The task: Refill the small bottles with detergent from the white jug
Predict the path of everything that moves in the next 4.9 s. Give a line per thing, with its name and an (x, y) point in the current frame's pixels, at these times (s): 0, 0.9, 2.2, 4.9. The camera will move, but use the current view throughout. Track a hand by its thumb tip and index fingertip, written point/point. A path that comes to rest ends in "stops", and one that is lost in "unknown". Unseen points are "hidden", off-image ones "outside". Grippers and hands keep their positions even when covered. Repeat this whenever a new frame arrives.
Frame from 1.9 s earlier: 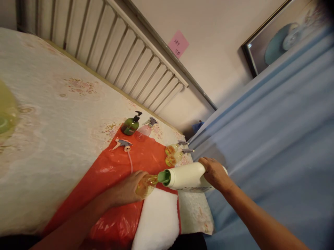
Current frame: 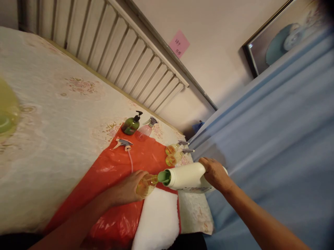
white detergent jug: (192, 177) (191, 177) (191, 178) (156, 146)
right hand: (208, 170)/(202, 169) (208, 170)/(202, 169) (208, 170)/(201, 169) (165, 151)/(167, 146)

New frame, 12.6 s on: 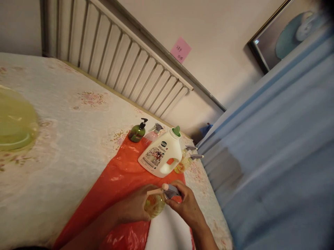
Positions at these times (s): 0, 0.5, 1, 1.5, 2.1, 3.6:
small yellow translucent bottle: hidden hidden (153, 203) (159, 209) (166, 216) (161, 218)

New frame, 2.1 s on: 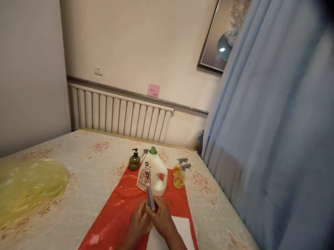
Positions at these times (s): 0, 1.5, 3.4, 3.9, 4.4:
right hand: (150, 207)/(147, 203) (150, 208)/(149, 202) (150, 206)/(149, 205) (152, 212)/(152, 205) (171, 205)/(166, 202)

